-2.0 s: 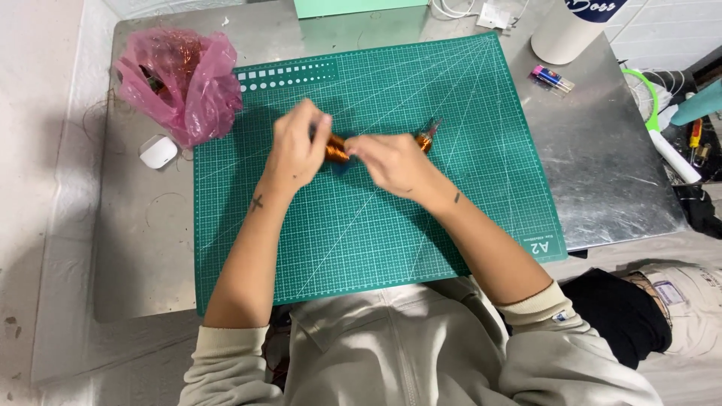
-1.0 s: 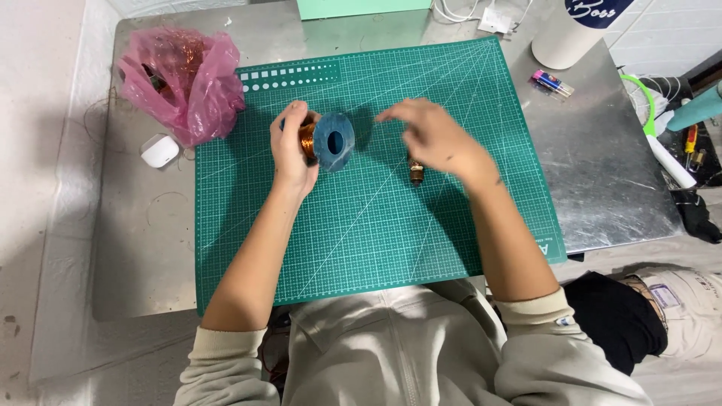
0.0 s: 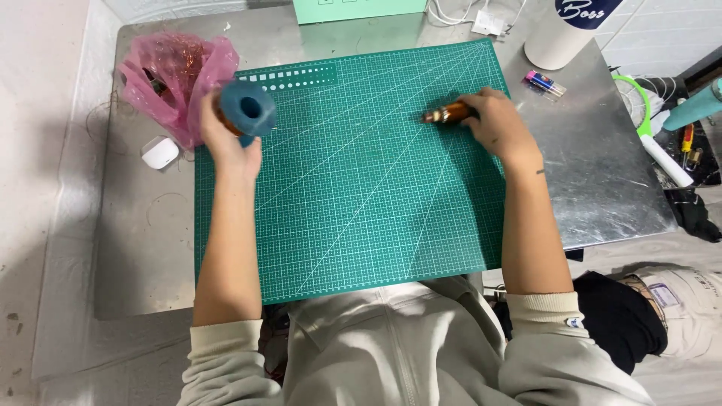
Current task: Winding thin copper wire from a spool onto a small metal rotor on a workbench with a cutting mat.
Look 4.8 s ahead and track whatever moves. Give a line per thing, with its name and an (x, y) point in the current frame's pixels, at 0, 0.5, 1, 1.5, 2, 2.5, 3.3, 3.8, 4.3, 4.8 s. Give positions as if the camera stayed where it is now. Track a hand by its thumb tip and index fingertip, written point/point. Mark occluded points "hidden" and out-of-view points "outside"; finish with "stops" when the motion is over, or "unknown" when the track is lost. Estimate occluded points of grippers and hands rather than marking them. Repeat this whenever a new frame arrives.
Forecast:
blue spool of copper wire: (239, 114) (187, 111) (275, 122) (295, 128) (320, 137) (325, 162) (330, 167) (320, 137) (321, 158) (333, 164)
copper-wound metal rotor: (455, 112) (482, 93) (482, 107) stops
left hand: (215, 91)/(221, 108) (152, 94)/(167, 96) (259, 92)/(259, 106) (282, 96)/(280, 125) (304, 110)/(299, 127) (324, 123)/(319, 145) (333, 132)/(319, 153) (294, 105)/(291, 131) (318, 119)/(317, 141) (330, 127)/(311, 149)
right hand: (463, 121)/(459, 102) (495, 110)/(488, 69) (333, 156)/(327, 111) (319, 172)/(315, 182) (338, 168)/(331, 170) (354, 152)/(345, 159) (370, 136)/(359, 139) (335, 170)/(334, 179) (352, 161)/(350, 170) (357, 137)/(348, 147)

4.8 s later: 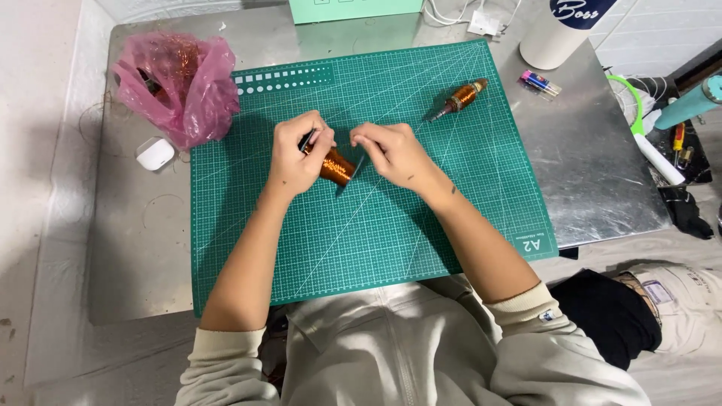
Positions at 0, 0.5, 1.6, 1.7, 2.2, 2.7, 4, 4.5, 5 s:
blue spool of copper wire: (333, 165) (323, 150) (329, 170) (328, 170) (321, 135) (339, 130) (331, 135) (326, 133) (322, 135)
left hand: (329, 127)/(310, 150) (312, 116)/(301, 139) (339, 136)/(317, 153) (338, 135)/(320, 154) (281, 107)/(307, 126) (331, 113)/(319, 122) (351, 145)/(346, 129) (347, 136)/(346, 131) (344, 138)/(342, 140)
right hand: (356, 137)/(347, 147) (343, 157)/(334, 169) (359, 145)/(354, 154) (359, 146)/(353, 156) (345, 150)/(340, 162) (347, 139)/(355, 153) (350, 145)/(361, 157) (357, 136)/(356, 142) (357, 139)/(354, 138)

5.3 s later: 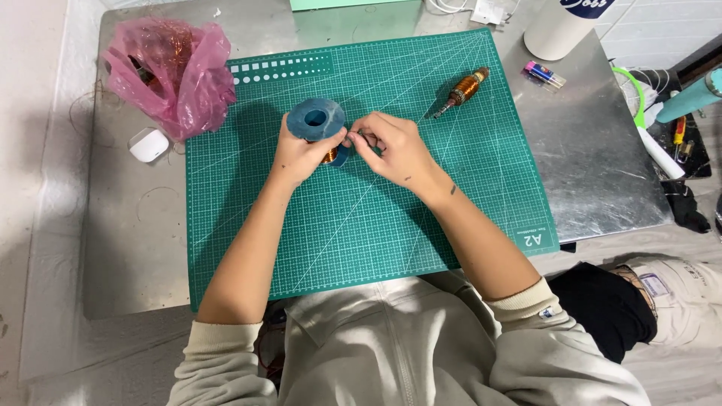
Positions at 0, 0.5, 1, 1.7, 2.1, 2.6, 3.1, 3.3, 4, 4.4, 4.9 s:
left hand: (343, 128)/(338, 134) (339, 128)/(338, 140) (337, 126)/(333, 139) (339, 126)/(322, 146) (341, 124)/(326, 143) (336, 114)/(325, 136) (342, 113)/(324, 133) (342, 118)/(325, 135) (331, 119)/(311, 139) (334, 129)/(318, 143) (335, 132)/(320, 142)

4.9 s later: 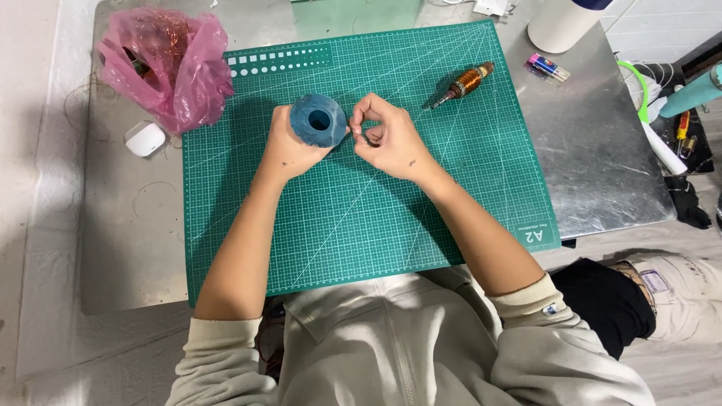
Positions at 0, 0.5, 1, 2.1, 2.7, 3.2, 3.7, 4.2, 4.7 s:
blue spool of copper wire: (318, 123) (318, 125) (315, 118) (338, 129) (333, 149) (316, 118) (324, 144) (330, 145) (310, 117)
left hand: (334, 127)/(319, 137) (334, 127)/(318, 136) (335, 130)/(324, 130) (339, 114)/(336, 112) (331, 107)/(335, 131) (286, 91)/(304, 105) (296, 103)/(327, 125) (321, 108)/(328, 126) (278, 87)/(294, 103)
right hand: (360, 140)/(355, 124) (357, 138)/(344, 116) (357, 136)/(348, 139) (355, 125)/(346, 123) (359, 118)/(348, 120) (325, 164)/(313, 169) (347, 138)/(340, 148) (360, 134)/(344, 139) (320, 168)/(314, 180)

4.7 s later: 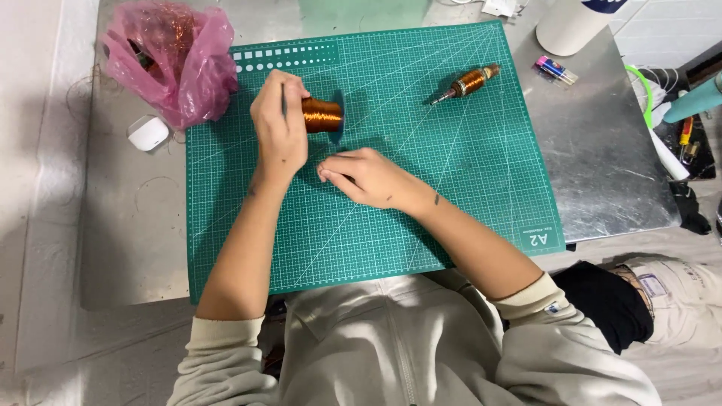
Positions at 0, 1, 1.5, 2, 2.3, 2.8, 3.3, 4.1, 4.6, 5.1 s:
blue spool of copper wire: (317, 115) (336, 151) (316, 118) (327, 143) (326, 121) (346, 161) (309, 113) (314, 113) (347, 156) (333, 144)
left hand: (285, 84)/(301, 101) (331, 109)/(337, 132) (283, 83)/(303, 103) (300, 98)/(330, 123) (302, 89)/(317, 106) (337, 115)/(353, 142) (279, 84)/(294, 93) (295, 82)/(296, 90) (341, 113)/(351, 138) (314, 99)/(338, 124)
right hand: (326, 167)/(319, 179) (362, 127)/(347, 134) (326, 168)/(313, 174) (348, 139)/(341, 148) (335, 159)/(325, 167) (364, 123)/(355, 137) (320, 186)/(312, 189) (350, 154)/(341, 147) (388, 103)/(371, 109) (368, 114)/(358, 125)

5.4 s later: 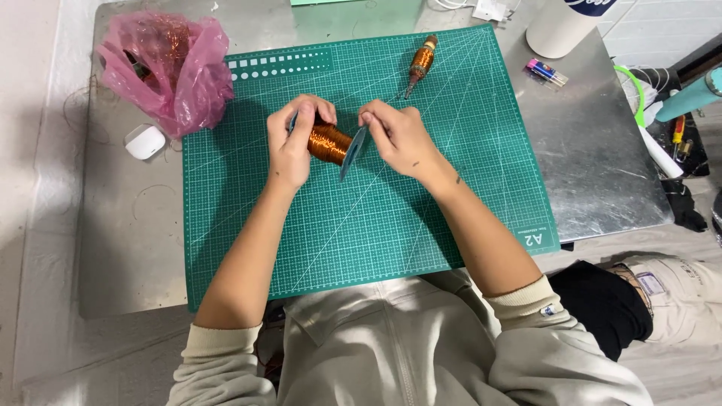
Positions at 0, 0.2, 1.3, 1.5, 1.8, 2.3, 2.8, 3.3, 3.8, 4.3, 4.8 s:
blue spool of copper wire: (327, 143) (328, 145) (310, 123) (311, 122) (318, 123) (329, 137) (343, 155) (342, 153) (337, 147) (339, 149) (341, 152)
left hand: (306, 99)/(330, 123) (305, 99)/(331, 124) (275, 89)/(302, 106) (276, 89)/(302, 105) (284, 90)/(305, 108) (319, 102)/(326, 121) (336, 114)/(349, 137) (330, 110)/(346, 133) (319, 105)/(339, 130) (321, 107)/(341, 133) (322, 111)/(344, 136)
right hand: (369, 115)/(358, 126) (359, 123)/(350, 136) (325, 162)/(316, 174) (323, 164)/(317, 178) (326, 163)/(322, 178) (347, 145)/(337, 151) (361, 126)/(350, 135) (361, 126)/(353, 124) stops

